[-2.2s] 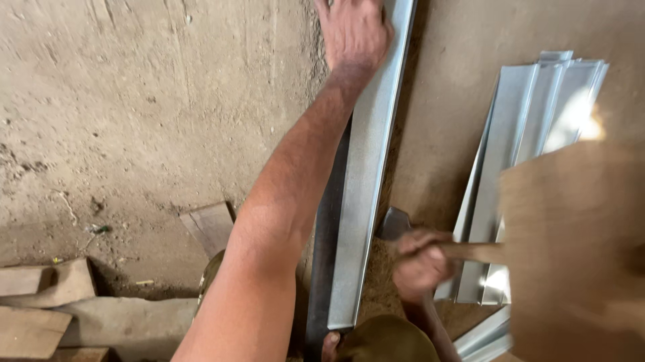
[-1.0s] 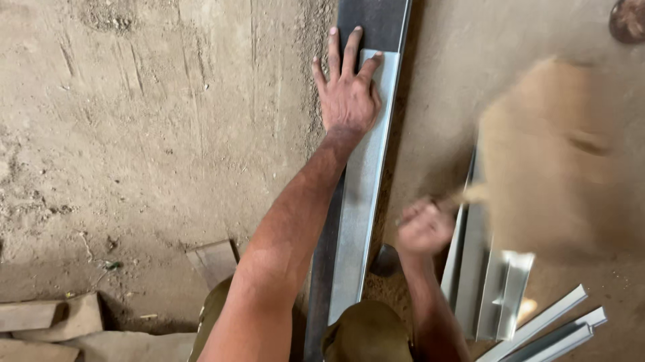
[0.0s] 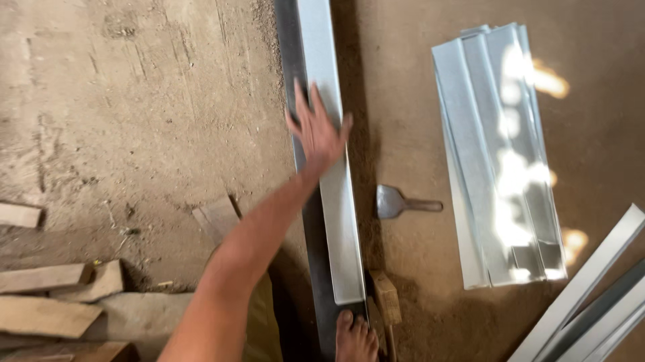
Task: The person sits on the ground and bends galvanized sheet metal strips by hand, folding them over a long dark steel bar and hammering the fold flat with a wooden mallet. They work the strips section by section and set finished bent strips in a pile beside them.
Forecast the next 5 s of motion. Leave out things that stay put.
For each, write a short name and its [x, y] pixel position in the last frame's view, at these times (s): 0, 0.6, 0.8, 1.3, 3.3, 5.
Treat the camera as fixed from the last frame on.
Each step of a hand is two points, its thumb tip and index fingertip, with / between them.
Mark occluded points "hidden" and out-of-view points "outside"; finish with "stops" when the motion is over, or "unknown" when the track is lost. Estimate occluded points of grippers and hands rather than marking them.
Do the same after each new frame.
wooden mallet: [386, 302] [382, 302] [379, 309] [387, 304] [370, 346] [364, 279]
galvanized sheet metal strip: [334, 156] [336, 171] [334, 180] [329, 176] [332, 246] [329, 234]
long thin metal rod: outside [339, 19] [333, 31] [315, 28] hidden outside
left hand: [350, 112]/[307, 76] [339, 158]/[334, 140] [335, 162]/[327, 131] [331, 165]/[317, 137] [327, 179]/[322, 174] [322, 153]/[318, 141]
right hand: [352, 310]/[352, 311] [370, 348]/[373, 345] [371, 353]/[374, 352] [379, 352]/[380, 354] outside [370, 344]/[370, 345]

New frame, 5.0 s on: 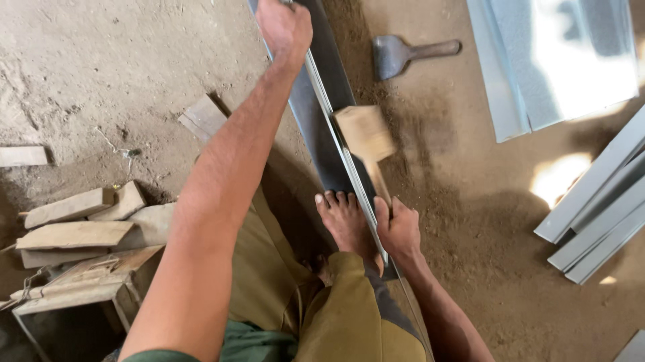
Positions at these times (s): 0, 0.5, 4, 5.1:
wooden mallet: [367, 139] [434, 148] [442, 151] [442, 151]
wide-blade metal chisel: [407, 53] [407, 53] [399, 222] [386, 197]
galvanized sheet metal strip: [324, 106] [326, 103] [329, 125] [318, 103]
long thin metal rod: [408, 302] [401, 288] hidden hidden
left hand: outside outside [307, 48]/[289, 23] [326, 101]/[299, 68]
right hand: [385, 204]/[387, 207] [432, 200]/[440, 210] [397, 208]/[397, 220] [377, 184]/[385, 197]

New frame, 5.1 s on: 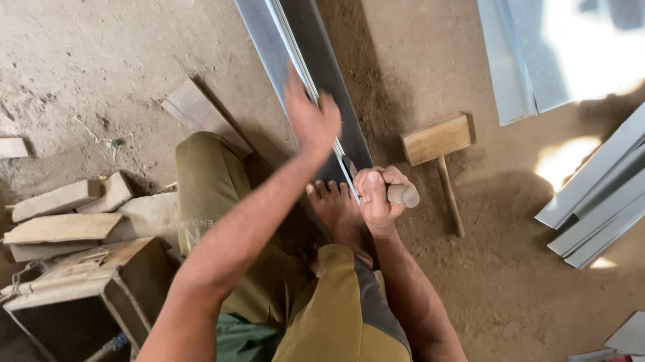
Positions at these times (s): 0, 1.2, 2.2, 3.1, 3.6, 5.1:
wide-blade metal chisel: [381, 186] [377, 173] [389, 140] [328, 42] [377, 1] outside
galvanized sheet metal strip: [307, 85] [325, 135] [327, 138] [318, 127] [328, 128] [346, 86]
long thin metal rod: hidden [272, 0] [265, 6] outside outside outside
left hand: [317, 82]/[285, 46] [309, 99]/[287, 57] [307, 108]/[285, 72] [306, 106]/[286, 69] [315, 96]/[284, 61] [329, 65]/[338, 32]
right hand: [371, 173]/[379, 187] [376, 172]/[378, 185] [384, 126]/[387, 143] [325, 32]/[338, 56] outside/[387, 9] [325, 198]/[317, 181]

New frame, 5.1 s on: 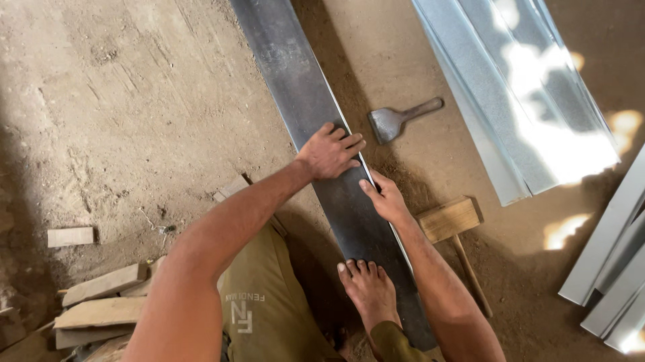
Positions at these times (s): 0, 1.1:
galvanized sheet metal strip: [371, 181] [350, 141]
long thin metal rod: [328, 90] [444, 343]
left hand: [357, 166]/[362, 142] [322, 90]/[328, 69]
right hand: [356, 280]/[348, 264] [459, 276]/[473, 270]

